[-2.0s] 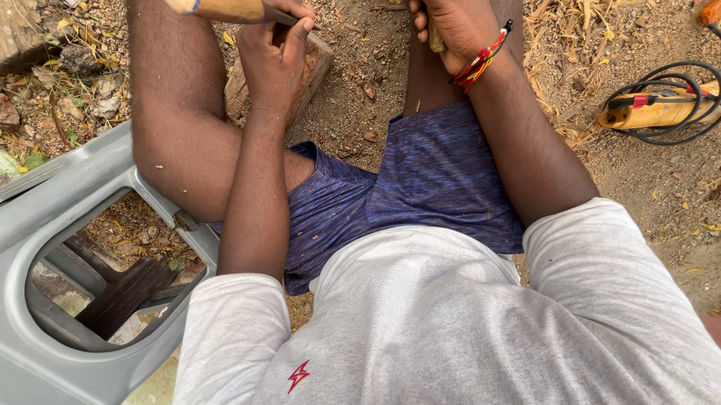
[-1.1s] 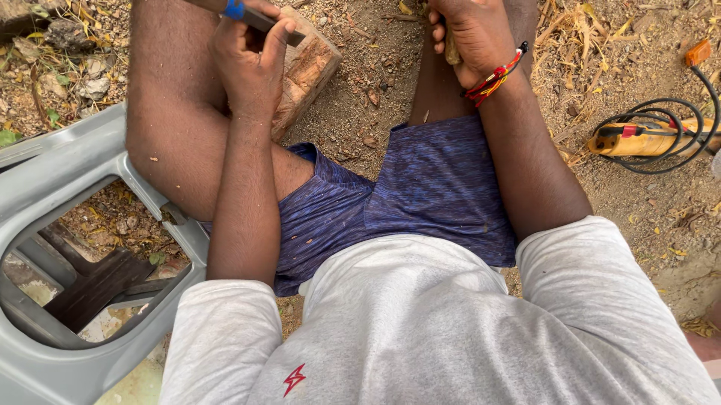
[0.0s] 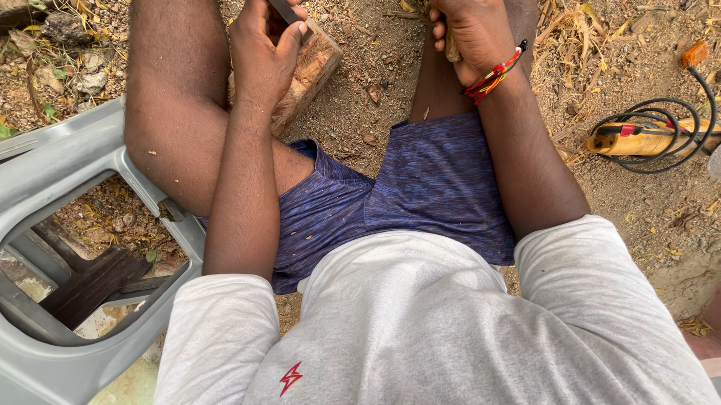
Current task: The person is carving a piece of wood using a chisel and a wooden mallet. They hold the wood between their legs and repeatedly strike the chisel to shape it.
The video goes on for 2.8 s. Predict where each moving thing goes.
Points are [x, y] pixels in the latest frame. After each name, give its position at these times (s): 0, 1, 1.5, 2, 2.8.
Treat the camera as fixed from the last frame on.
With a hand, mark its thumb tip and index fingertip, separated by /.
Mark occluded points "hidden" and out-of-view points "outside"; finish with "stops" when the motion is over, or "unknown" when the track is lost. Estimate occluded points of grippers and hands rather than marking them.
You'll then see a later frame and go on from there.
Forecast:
wooden-handled chisel: [282, 9] [277, 6] outside [277, 4] [258, 6]
wooden mallet: [451, 43] outside outside outside outside
left hand: [302, 20]/[294, 5] [299, 12]/outside [310, 15]/[306, 17] [302, 35]/[288, 23] [295, 32]/[284, 33]
right hand: outside/[439, 7] outside outside outside outside

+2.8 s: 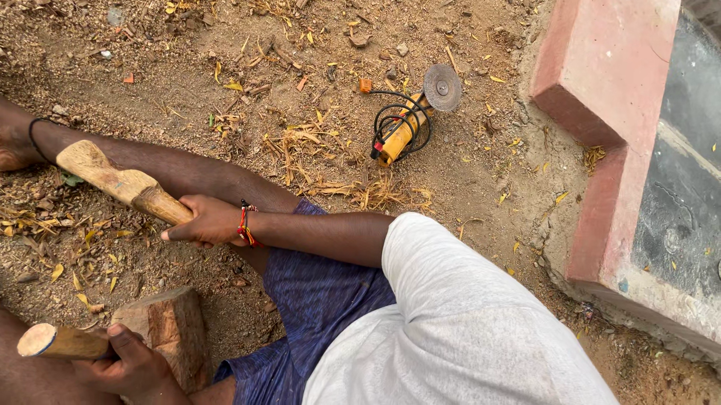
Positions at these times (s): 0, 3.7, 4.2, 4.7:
wooden mallet: [124, 183] [261, 209] [219, 203] [205, 230]
left hand: [114, 328]/[114, 335] [178, 255]/[185, 269] unknown
right hand: [162, 238]/[172, 224] [220, 190]/[232, 190] [193, 233]/[208, 212] [206, 233]/[200, 215]

